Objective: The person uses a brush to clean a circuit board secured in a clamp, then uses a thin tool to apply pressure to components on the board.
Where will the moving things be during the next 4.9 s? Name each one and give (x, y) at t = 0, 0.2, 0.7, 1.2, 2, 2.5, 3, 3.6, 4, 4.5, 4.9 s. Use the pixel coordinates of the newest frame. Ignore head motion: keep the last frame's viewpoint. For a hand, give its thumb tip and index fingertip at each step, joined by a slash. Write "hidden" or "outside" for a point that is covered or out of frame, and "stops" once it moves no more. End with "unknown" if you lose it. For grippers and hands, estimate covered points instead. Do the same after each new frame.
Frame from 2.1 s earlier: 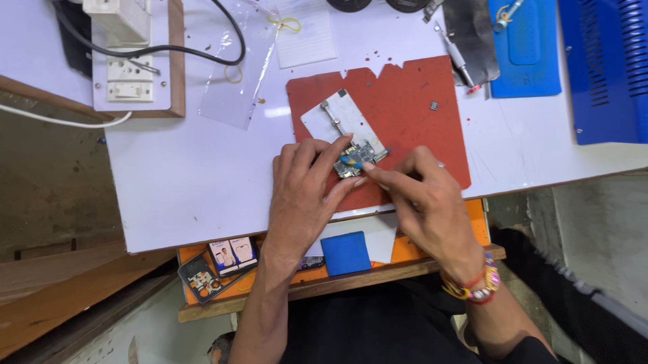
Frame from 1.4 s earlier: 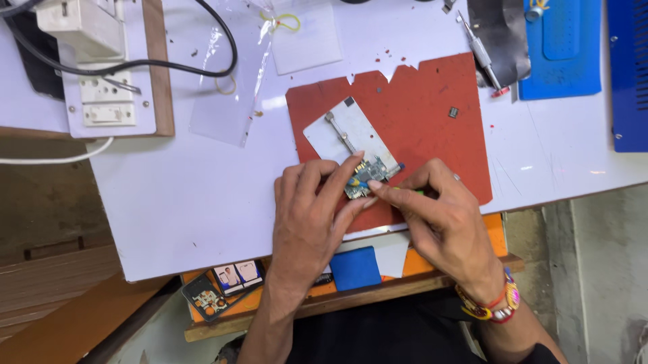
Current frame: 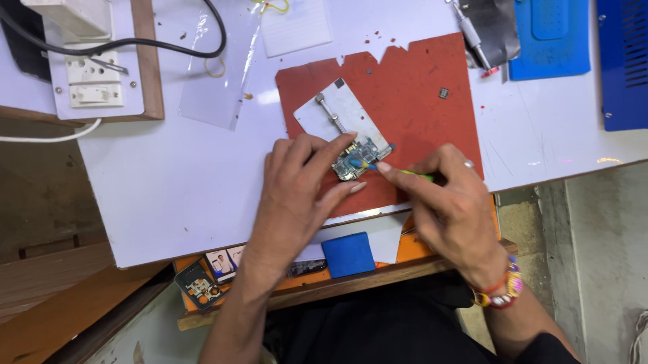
green and blue toothbrush: (399, 172) (395, 183) (391, 177) (402, 178) (381, 185) (385, 184) (380, 183) (381, 177) (391, 180) (382, 174) (392, 157)
left hand: (362, 192)/(353, 136) (362, 191)/(357, 137) (364, 198)/(358, 142) (358, 194)/(357, 137) (355, 195)/(356, 139) (351, 196)/(353, 139) stops
right hand: (414, 194)/(380, 165) (412, 199)/(379, 172) (412, 199)/(380, 171) (415, 199)/(383, 170) (396, 205)/(370, 174) (400, 208)/(363, 173) (402, 208)/(363, 172) (413, 200)/(370, 172) (423, 196)/(373, 174) (421, 186)/(373, 171) (427, 171)/(376, 158)

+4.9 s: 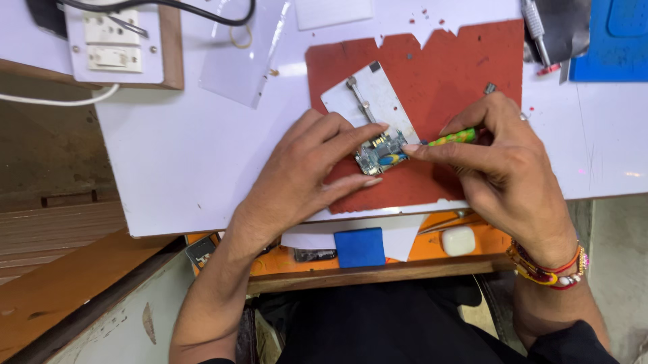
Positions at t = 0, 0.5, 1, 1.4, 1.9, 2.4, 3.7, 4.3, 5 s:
green and blue toothbrush: (428, 146) (399, 154) (400, 163) (402, 155) (391, 154) (392, 143) (391, 159) (403, 153) (422, 150)
left hand: (374, 186)/(384, 126) (366, 182)/(384, 127) (350, 190)/(376, 137) (357, 188)/(370, 138) (359, 189)/(373, 136) (357, 190)/(372, 135) (358, 189)/(373, 135) (356, 185)/(373, 135) (354, 184)/(371, 135)
right hand: (465, 165)/(410, 145) (443, 161)/(391, 152) (432, 171)/(387, 161) (432, 164)/(382, 155) (426, 159)/(379, 151) (423, 155)/(382, 145) (433, 171)/(386, 161) (450, 178)/(400, 157) (463, 170)/(414, 155)

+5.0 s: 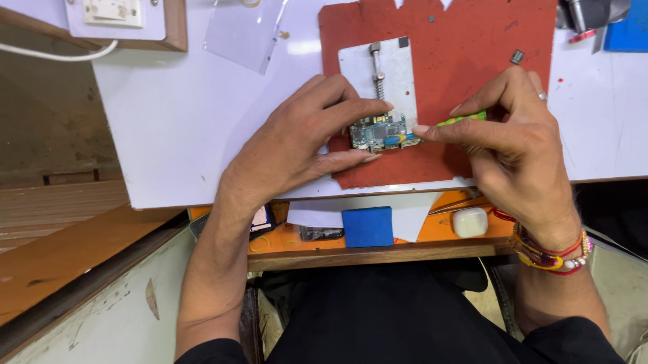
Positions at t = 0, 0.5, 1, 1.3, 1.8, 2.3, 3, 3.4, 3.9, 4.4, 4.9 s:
green and blue toothbrush: (436, 126) (427, 124) (438, 120) (439, 122) (442, 120) (418, 124) (413, 128) (440, 121) (442, 122) (430, 121) (425, 113)
right hand: (479, 149)/(428, 131) (475, 141)/(425, 128) (479, 136)/(431, 121) (480, 137)/(434, 120) (470, 143)/(428, 123) (460, 139)/(419, 122) (457, 148)/(411, 128) (471, 144)/(427, 125) (470, 138)/(427, 126) (466, 133)/(427, 119) (465, 126)/(430, 115)

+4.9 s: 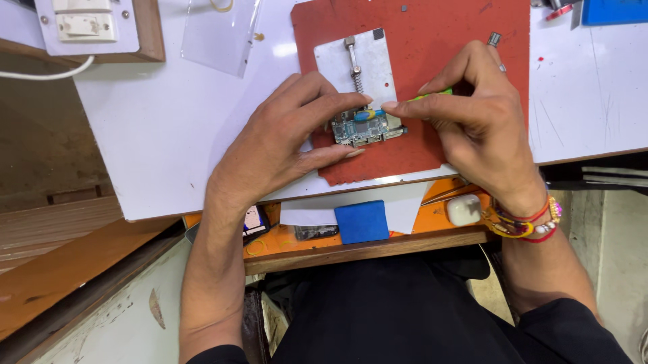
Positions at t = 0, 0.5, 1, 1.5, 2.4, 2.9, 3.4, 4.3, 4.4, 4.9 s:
green and blue toothbrush: (405, 104) (413, 97) (420, 111) (429, 113) (410, 117) (390, 119) (402, 113) (387, 129) (395, 130) (379, 129)
right hand: (447, 114)/(409, 106) (446, 106)/(407, 99) (460, 127)/(414, 109) (461, 128)/(415, 113) (451, 135)/(400, 119) (427, 131)/(382, 120) (437, 132)/(382, 113) (421, 146)/(364, 120) (424, 142)/(366, 121) (427, 145)/(368, 129)

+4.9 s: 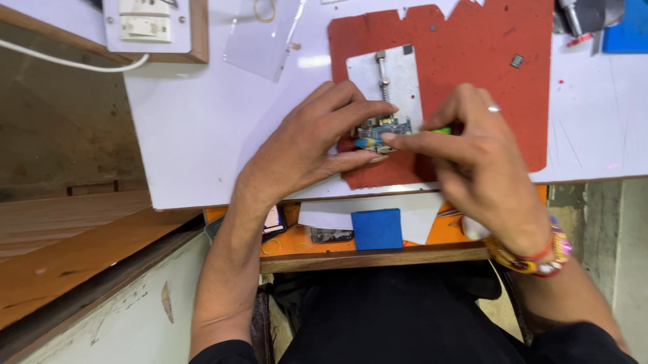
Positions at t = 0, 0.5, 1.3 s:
green and blue toothbrush: (405, 136) (416, 125) (414, 130)
right hand: (449, 154)/(396, 135) (449, 143)/(402, 128) (465, 150)/(412, 136)

